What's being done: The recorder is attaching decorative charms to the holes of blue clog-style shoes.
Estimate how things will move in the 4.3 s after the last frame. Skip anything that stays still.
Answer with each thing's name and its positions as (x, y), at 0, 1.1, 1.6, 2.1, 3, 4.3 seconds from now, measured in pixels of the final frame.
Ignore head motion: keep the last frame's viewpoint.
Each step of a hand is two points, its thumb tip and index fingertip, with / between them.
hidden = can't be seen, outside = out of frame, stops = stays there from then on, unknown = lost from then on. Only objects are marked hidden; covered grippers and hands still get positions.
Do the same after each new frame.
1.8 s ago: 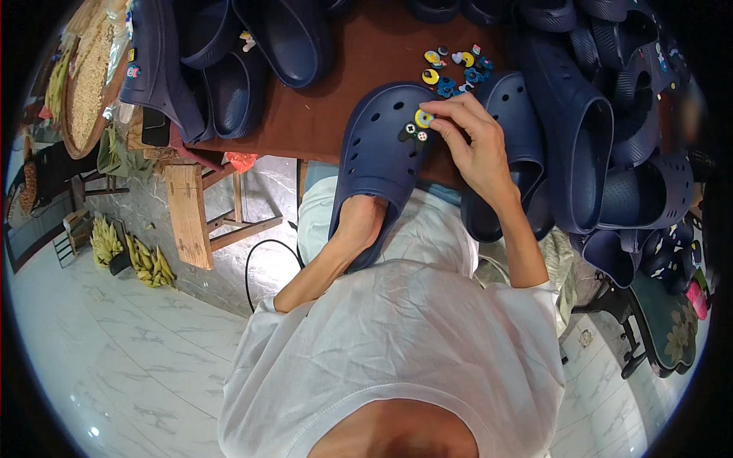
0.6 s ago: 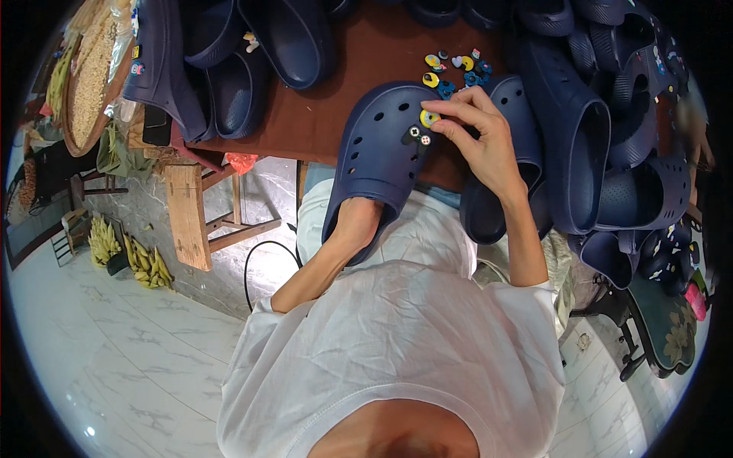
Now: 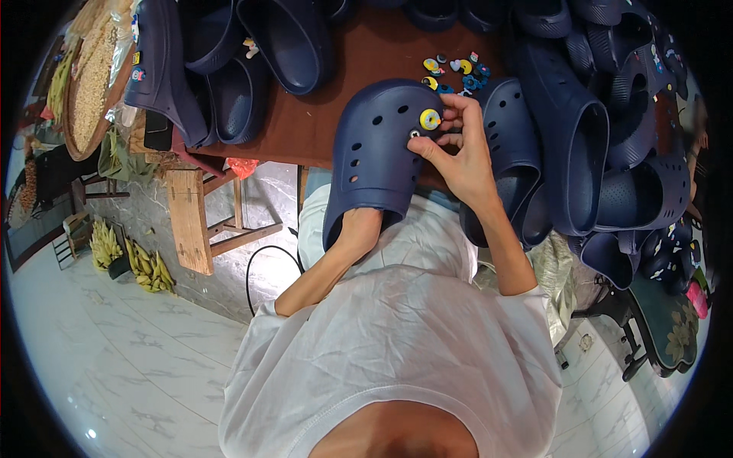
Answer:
yellow donut charm: (429, 119) (425, 118) (402, 121) (400, 111) (418, 107) (421, 118)
spiral lollipop charm: hidden hidden hidden (451, 130) (443, 138) (410, 161)
left hand: (378, 195)/(374, 169) (373, 182)/(382, 160) (360, 200)/(370, 171) (357, 204)/(371, 171) (383, 167)/(388, 150) (385, 185)/(385, 164)
right hand: (405, 145)/(440, 100) (427, 137)/(440, 106) (402, 158)/(422, 118) (470, 124)/(467, 118) (450, 141)/(446, 135) (417, 162)/(419, 154)

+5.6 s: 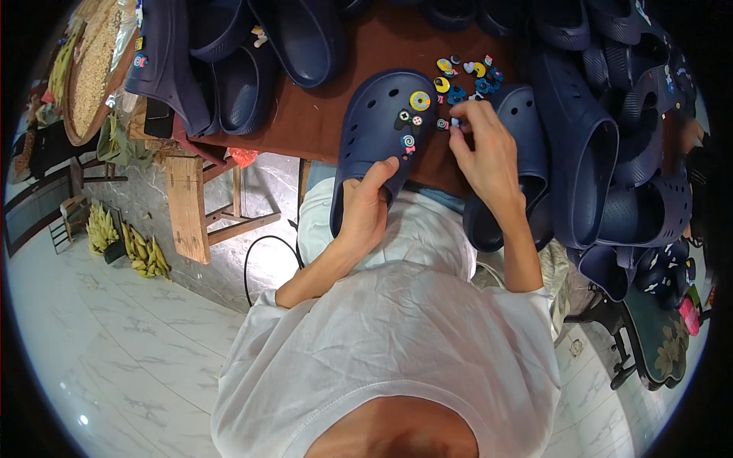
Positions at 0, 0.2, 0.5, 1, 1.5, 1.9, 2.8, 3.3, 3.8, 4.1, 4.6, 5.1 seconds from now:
navy blue clog: (380, 140) (374, 136) (378, 138) (383, 138) (371, 138) (378, 131) (392, 129) (401, 133) (402, 136) (403, 137) stops
yellow donut charm: (419, 101) (410, 95) (414, 97) (420, 100) (405, 99) (409, 93) (438, 95) (447, 102) (449, 108) (451, 111) (458, 119) (459, 119)
spiral lollipop charm: (409, 143) (402, 138) (405, 140) (412, 142) (400, 140) (404, 136) (425, 139) (429, 142) (429, 149) (428, 151) stops
pale blue heart charm: (456, 123) (461, 134) (457, 133) (449, 131) (449, 131) (442, 138) (427, 154) (426, 160) (423, 165) (421, 172) (421, 173) (419, 166)
left hand: (392, 162)/(390, 148) (386, 158)/(383, 142) (388, 159)/(387, 145) (393, 165)/(395, 151) (381, 163)/(379, 146) (380, 157)/(381, 142) (406, 164)/(405, 150) (418, 165)/(413, 146) (414, 165)/(407, 150) (410, 163)/(404, 150) (419, 171)/(410, 153) (422, 168)/(411, 154)
right hand: (458, 135)/(459, 121) (458, 143)/(462, 128) (429, 145)/(442, 132) (418, 150)/(421, 140) (469, 130)/(467, 120) (450, 140)/(451, 127) (426, 162)/(431, 148) (424, 169)/(431, 153) (425, 177)/(430, 162) (421, 180)/(431, 167) (423, 186)/(429, 172) (423, 179)/(429, 168)

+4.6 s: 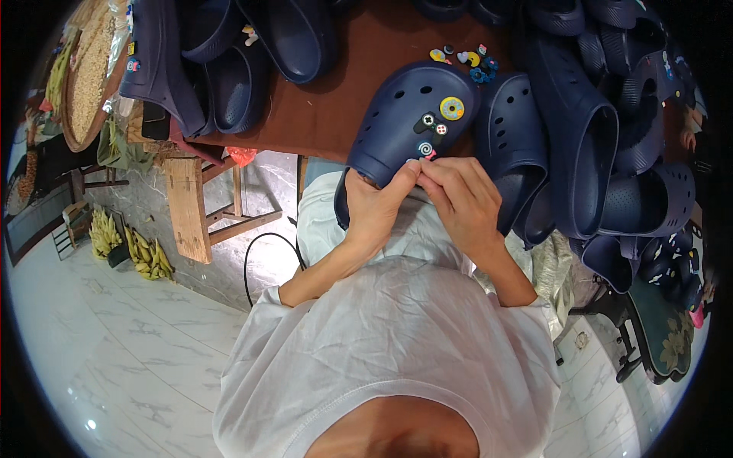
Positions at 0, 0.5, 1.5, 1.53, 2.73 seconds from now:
navy blue clog: (403, 131) (402, 131) (371, 120) stops
yellow donut charm: (452, 109) (454, 109) (414, 86) (414, 87) (421, 96)
spiral lollipop charm: (426, 149) (425, 147) (401, 126) (402, 127) (406, 133)
pale blue heart charm: (417, 165) (415, 159) (394, 142) (394, 143) (401, 149)
left hand: (414, 163)/(405, 145) (417, 160)/(406, 146) (369, 144)/(380, 138) (367, 144)/(380, 137) (360, 134)/(367, 110)
right hand: (419, 178)/(425, 163) (419, 171)/(425, 160) (480, 116)/(479, 89) (481, 110)/(478, 83) (467, 62)/(461, 53)

